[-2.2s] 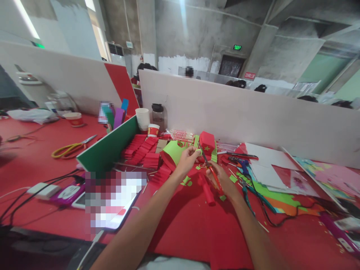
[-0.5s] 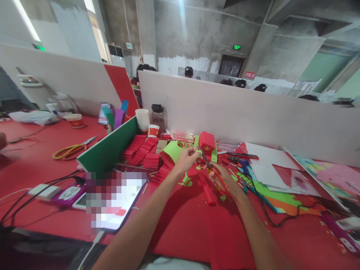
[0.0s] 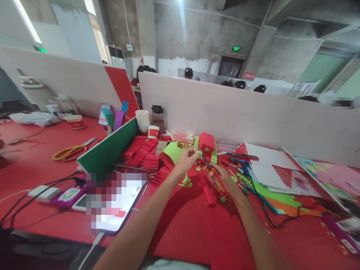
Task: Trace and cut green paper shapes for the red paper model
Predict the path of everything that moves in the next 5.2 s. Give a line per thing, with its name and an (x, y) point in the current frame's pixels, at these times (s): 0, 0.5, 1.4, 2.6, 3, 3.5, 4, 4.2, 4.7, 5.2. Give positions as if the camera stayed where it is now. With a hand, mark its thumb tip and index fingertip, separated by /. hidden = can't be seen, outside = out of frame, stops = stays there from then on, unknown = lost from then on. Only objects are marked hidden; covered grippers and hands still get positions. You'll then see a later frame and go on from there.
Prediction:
red and yellow handled scissors: (213, 170) (213, 170) (220, 163) (212, 167) stops
small green paper circle: (200, 154) (200, 154) (206, 164) (203, 151) stops
left hand: (202, 154)/(199, 156) (202, 154)/(199, 156) (211, 167)/(205, 168) (205, 152)/(200, 156) stops
right hand: (207, 172)/(203, 170) (206, 173)/(204, 170) (209, 168)/(214, 160) (204, 168)/(203, 166) (203, 168)/(201, 165) (202, 168)/(201, 165) (203, 168)/(201, 165) (203, 168)/(201, 165) stops

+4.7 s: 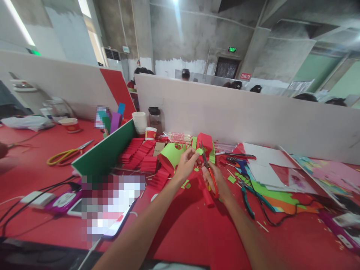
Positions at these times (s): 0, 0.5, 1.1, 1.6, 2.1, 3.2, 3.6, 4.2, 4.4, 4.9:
red and yellow handled scissors: (210, 170) (211, 169) (211, 170) (212, 170) (214, 171) (216, 171) (217, 171) (217, 173) (218, 174) (218, 163)
small green paper circle: (199, 151) (199, 152) (200, 153) (199, 153) (199, 155) (200, 158) (201, 159) (201, 160) (201, 161) (206, 169)
left hand: (201, 153)/(197, 157) (200, 154)/(196, 157) (201, 154)/(196, 157) (201, 155)/(196, 158) (201, 156)/(197, 159) (201, 159)/(197, 162) (201, 160)/(197, 163) (201, 162)/(197, 164) (201, 162)/(197, 164) (207, 169)/(203, 171)
right hand: (201, 169)/(200, 168) (204, 167)/(200, 168) (204, 166)/(201, 168) (205, 167)/(202, 169) (207, 170)/(204, 171) (211, 173)/(207, 173) (213, 173)/(208, 175) (212, 174)/(211, 177) (211, 175)/(211, 176) (208, 168)/(213, 162)

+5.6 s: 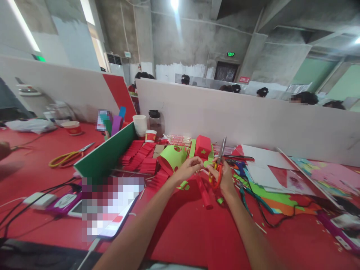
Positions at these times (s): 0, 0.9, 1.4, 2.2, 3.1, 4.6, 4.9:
red and yellow handled scissors: (219, 164) (208, 170) (207, 170) (208, 170) (211, 171) stops
small green paper circle: (206, 164) (199, 153) stops
left hand: (206, 166)/(203, 168) (199, 156)/(196, 158) stops
right hand: (208, 165)/(213, 163) (200, 169)/(199, 170) (200, 169)/(199, 169) (200, 168)/(199, 169) (203, 170)/(203, 172) stops

